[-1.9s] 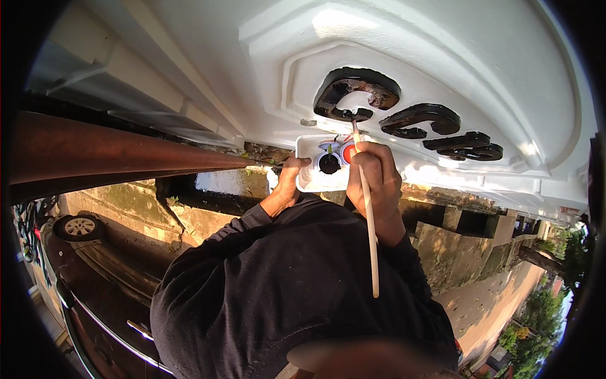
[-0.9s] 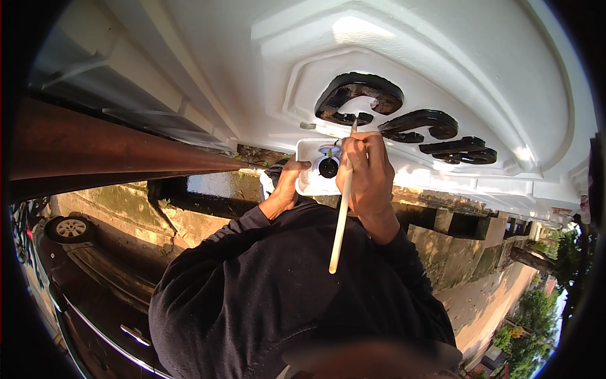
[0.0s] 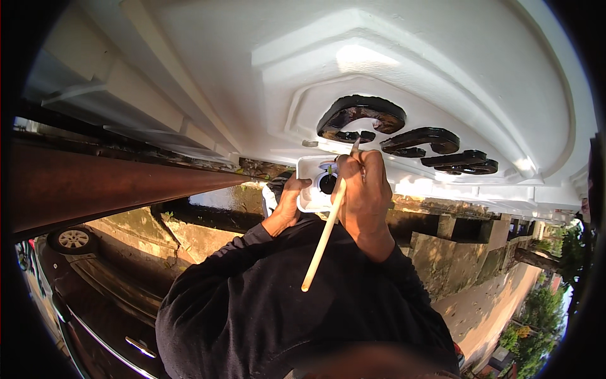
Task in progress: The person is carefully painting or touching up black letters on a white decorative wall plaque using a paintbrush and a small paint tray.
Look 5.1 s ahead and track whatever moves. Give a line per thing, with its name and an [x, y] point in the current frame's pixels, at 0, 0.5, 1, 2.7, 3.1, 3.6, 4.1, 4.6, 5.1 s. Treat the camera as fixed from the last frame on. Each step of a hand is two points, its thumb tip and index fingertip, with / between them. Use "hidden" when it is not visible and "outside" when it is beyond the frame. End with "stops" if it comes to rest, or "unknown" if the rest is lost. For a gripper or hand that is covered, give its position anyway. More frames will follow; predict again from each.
long wooden paintbrush: [334, 210] [331, 210] [341, 216] [371, 226] [376, 220] [419, 209] [404, 217] [390, 203] [392, 207]
right hand: [338, 180]/[342, 163] [335, 181]/[341, 163] [344, 177]/[347, 161] [357, 184]/[361, 185] [360, 182]/[366, 184] [393, 178]/[399, 183] [383, 182]/[389, 190] [362, 169]/[368, 172] [365, 171]/[371, 175]

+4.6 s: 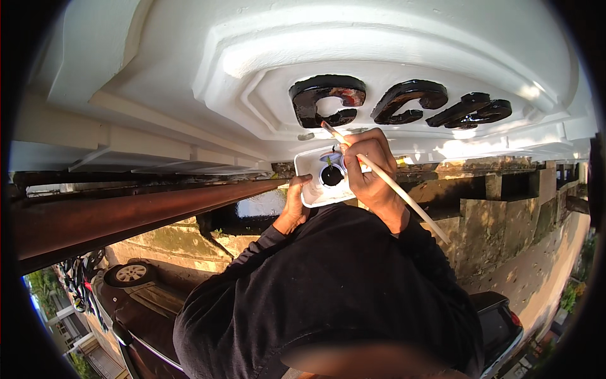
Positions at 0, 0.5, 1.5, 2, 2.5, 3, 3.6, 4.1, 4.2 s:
long wooden paintbrush: [386, 178] [391, 181] [390, 182] [402, 174] [401, 162] [418, 170] [410, 185] [429, 188] [430, 190]
right hand: [348, 149]/[352, 151] [353, 150]/[358, 153] [354, 149]/[357, 149] [355, 144]/[360, 146] [349, 139]/[358, 138] [367, 142]/[378, 145] [371, 161]/[383, 165] [399, 164]/[409, 169] [402, 166]/[412, 170]

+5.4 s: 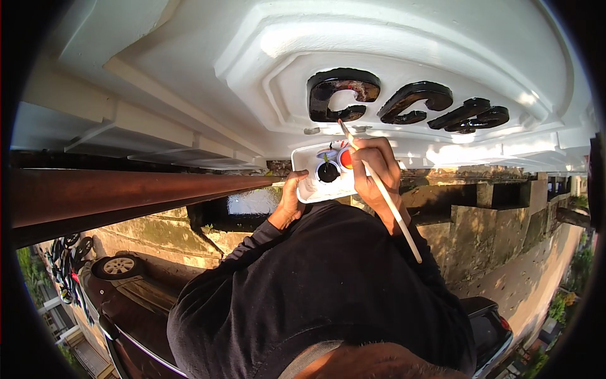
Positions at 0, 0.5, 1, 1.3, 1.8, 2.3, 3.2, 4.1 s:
long wooden paintbrush: [381, 187] [378, 194] [377, 192] [383, 186] [402, 185] [436, 189] [465, 260] [408, 215]
white plastic tray with paint cups: [329, 171] [328, 174] [326, 178] [318, 180] [319, 181] [328, 173] [367, 205] [309, 242]
left hand: [301, 173]/[309, 166] [299, 176]/[307, 170] [299, 182]/[305, 172] [291, 189]/[300, 177] [291, 189]/[299, 176] [298, 176]/[307, 167] [338, 213]/[343, 197] [286, 249]/[291, 240]
right hand: [357, 153]/[359, 157] [355, 163]/[356, 166] [354, 160]/[355, 164] [361, 159]/[362, 162] [378, 156]/[383, 161] [411, 165]/[419, 169] [460, 256]/[467, 254] [407, 216]/[415, 214]

